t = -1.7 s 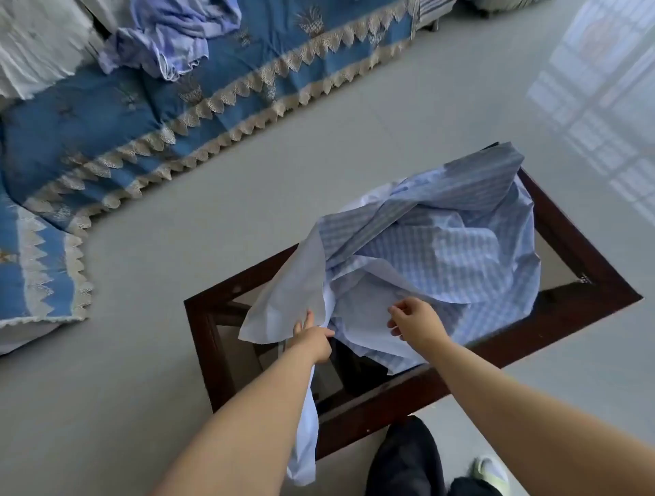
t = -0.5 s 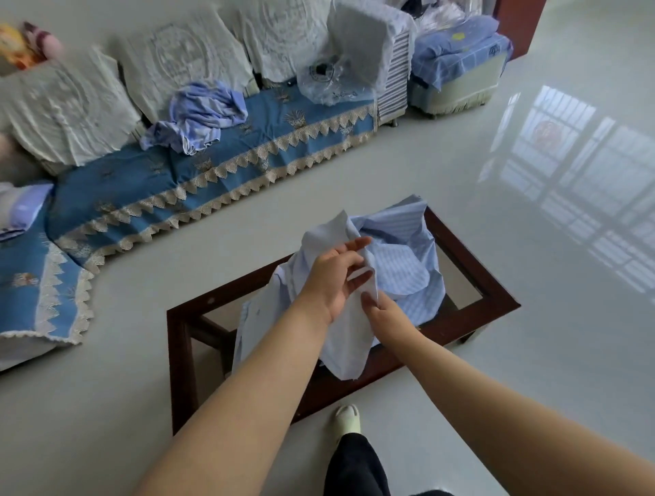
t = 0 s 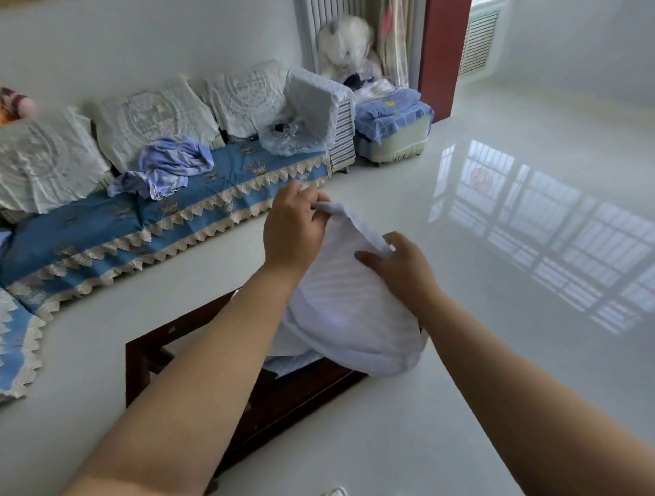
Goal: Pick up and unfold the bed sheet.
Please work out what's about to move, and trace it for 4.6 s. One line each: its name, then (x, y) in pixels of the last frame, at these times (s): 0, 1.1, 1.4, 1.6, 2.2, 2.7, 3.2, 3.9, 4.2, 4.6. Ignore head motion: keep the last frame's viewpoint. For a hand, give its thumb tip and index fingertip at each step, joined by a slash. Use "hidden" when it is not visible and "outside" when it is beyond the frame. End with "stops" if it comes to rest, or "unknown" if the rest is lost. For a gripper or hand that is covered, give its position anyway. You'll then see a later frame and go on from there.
blue and white checked bed sheet: (343, 302) (295, 286) (319, 343) (334, 361) (386, 382) (432, 397) (479, 444) (558, 492) (613, 471) (592, 449)
left hand: (328, 201)/(321, 206) (184, 208)/(188, 223) (321, 304)/(327, 303) (350, 326)/(350, 321) (427, 310)/(404, 323) (446, 349)/(438, 353) (579, 342)/(562, 337) (584, 389)/(562, 389) (523, 352)/(515, 368) outside
right hand: (361, 252)/(375, 250) (400, 250)/(403, 261) (295, 351)/(326, 291) (352, 329)/(357, 341) (480, 353)/(532, 310) (586, 369)/(604, 394) (622, 396)/(613, 317) outside outside outside

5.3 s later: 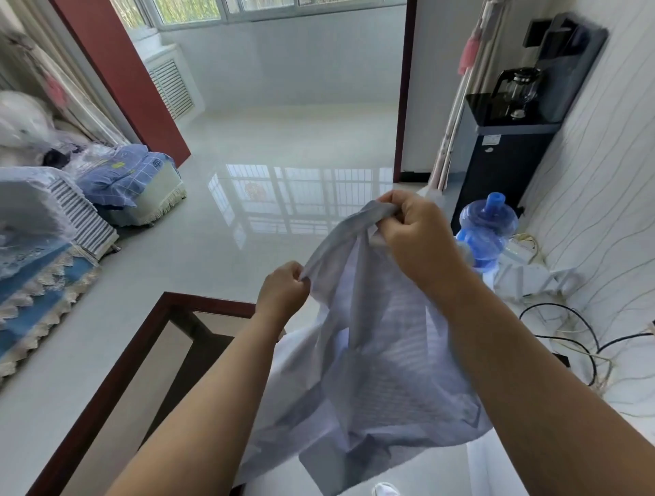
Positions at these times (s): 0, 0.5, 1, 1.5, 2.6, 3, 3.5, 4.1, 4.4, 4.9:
blue and white checked bed sheet: (374, 358) (377, 339) (381, 345) (385, 331) (366, 354) (346, 351) (334, 368) (343, 376) (342, 368) (325, 361)
left hand: (302, 278)/(301, 286) (287, 187)/(285, 194) (396, 208)/(379, 200) (257, 318)/(269, 315) (279, 280)/(283, 281) (304, 248)/(306, 256) (297, 253)/(318, 257) (318, 269)/(320, 248) (298, 256)/(310, 252) (278, 228)/(292, 231)
right hand: (383, 216)/(367, 218) (488, 209)/(489, 209) (375, 227)/(377, 225) (423, 195)/(417, 195) (384, 241)/(379, 248) (367, 234)/(369, 225) (317, 253)/(315, 248) (299, 260)/(308, 235) (328, 245)/(311, 238) (308, 252)/(312, 245)

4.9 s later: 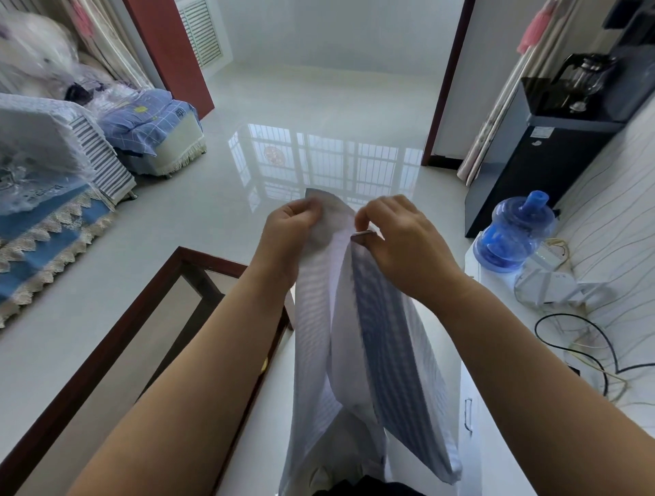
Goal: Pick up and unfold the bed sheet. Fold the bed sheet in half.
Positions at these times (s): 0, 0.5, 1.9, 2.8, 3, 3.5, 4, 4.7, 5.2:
blue and white checked bed sheet: (358, 353) (362, 368) (364, 348) (339, 321) (338, 306) (385, 269) (381, 276) (374, 280) (375, 323)
left hand: (323, 201)/(338, 207) (368, 245)/(376, 233) (353, 185)/(366, 204) (316, 123)/(339, 108) (301, 124)/(322, 104) (205, 163)/(214, 144) (219, 145)/(223, 153) (195, 103)/(215, 118) (394, 176)/(388, 144)
right hand: (354, 233)/(359, 225) (356, 219)/(379, 207) (387, 280)/(394, 276) (382, 305)/(392, 301) (418, 293)/(419, 302) (447, 144)/(449, 135) (449, 163)/(457, 173) (459, 183)/(462, 201) (389, 167)/(391, 156)

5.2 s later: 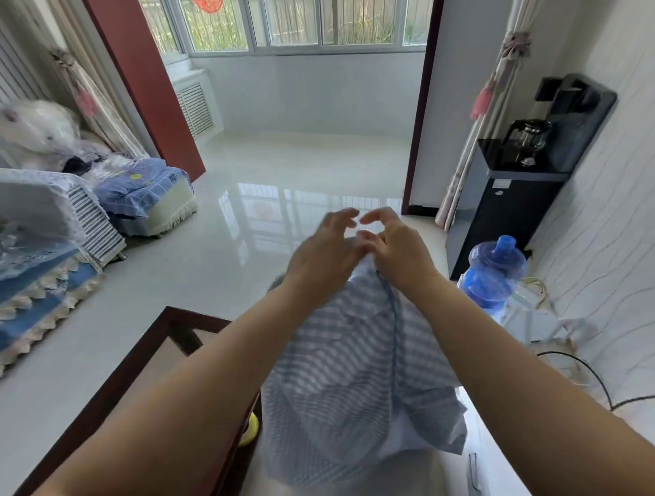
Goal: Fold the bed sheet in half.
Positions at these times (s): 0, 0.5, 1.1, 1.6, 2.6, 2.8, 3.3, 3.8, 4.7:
blue and white checked bed sheet: (358, 373) (349, 368) (346, 364) (340, 360) (336, 347) (336, 338) (339, 338) (335, 348) (338, 361)
left hand: (364, 239)/(357, 212) (359, 260)/(331, 271) (274, 228)/(262, 243) (284, 221)/(281, 239) (294, 202)/(283, 225) (270, 198)/(264, 219) (308, 197)/(307, 214) (292, 203)/(294, 217) (205, 250)/(206, 258)
right hand: (360, 230)/(361, 221) (364, 263)/(365, 285) (372, 275)/(397, 272) (402, 298)/(406, 276) (452, 343)/(457, 333) (464, 361)/(462, 357) (431, 335)/(436, 347) (431, 353)/(436, 354) (495, 211)/(475, 211)

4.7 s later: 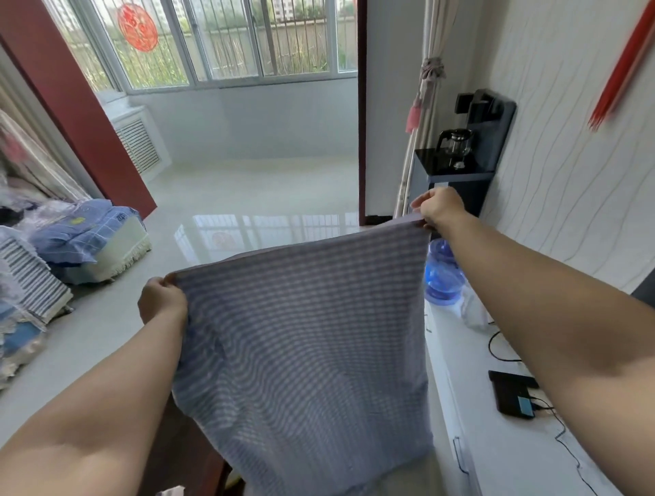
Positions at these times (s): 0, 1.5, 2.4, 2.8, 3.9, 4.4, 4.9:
blue and white checked bed sheet: (312, 363) (318, 317) (339, 324) (345, 350) (339, 372) stops
left hand: (167, 278)/(170, 286) (171, 265)/(167, 243) (277, 176)/(294, 209) (302, 205)/(320, 231) (324, 242)/(325, 257) (321, 260)/(338, 269) (342, 282)/(324, 295)
right hand: (428, 207)/(412, 210) (410, 209)/(402, 220) (338, 247)/(328, 246) (330, 268)/(326, 272) (328, 253)/(322, 251) (326, 252)/(343, 245) (324, 263)/(343, 248)

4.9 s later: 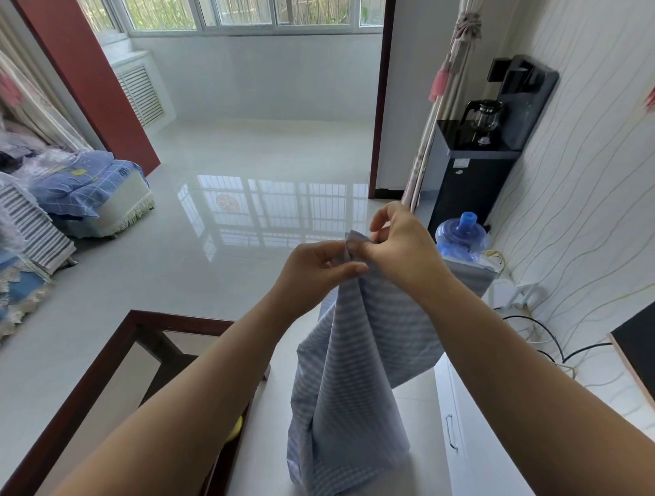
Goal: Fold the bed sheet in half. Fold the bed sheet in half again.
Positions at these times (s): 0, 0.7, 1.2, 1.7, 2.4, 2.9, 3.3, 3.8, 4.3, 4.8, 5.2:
blue and white checked bed sheet: (358, 363) (366, 326) (348, 304) (358, 307) (351, 324) (320, 317) (299, 317) (312, 334) (359, 353) (348, 325) (307, 285)
left hand: (364, 264)/(343, 277) (317, 183)/(329, 192) (278, 158)/(290, 162) (238, 189)/(247, 191) (255, 178)/(265, 181) (251, 180)/(262, 176) (212, 185)/(224, 180) (159, 218)/(160, 219) (373, 265)/(353, 246) (353, 188)/(326, 205) (247, 128)/(235, 143)
right hand: (345, 241)/(368, 226) (371, 247)/(378, 215) (417, 258)/(421, 269) (409, 235)/(424, 239) (429, 241)/(441, 238) (423, 248)/(426, 246) (412, 252)/(420, 251) (363, 248)/(384, 257) (346, 255)/(356, 247) (385, 348)/(384, 349) (371, 340)/(384, 356)

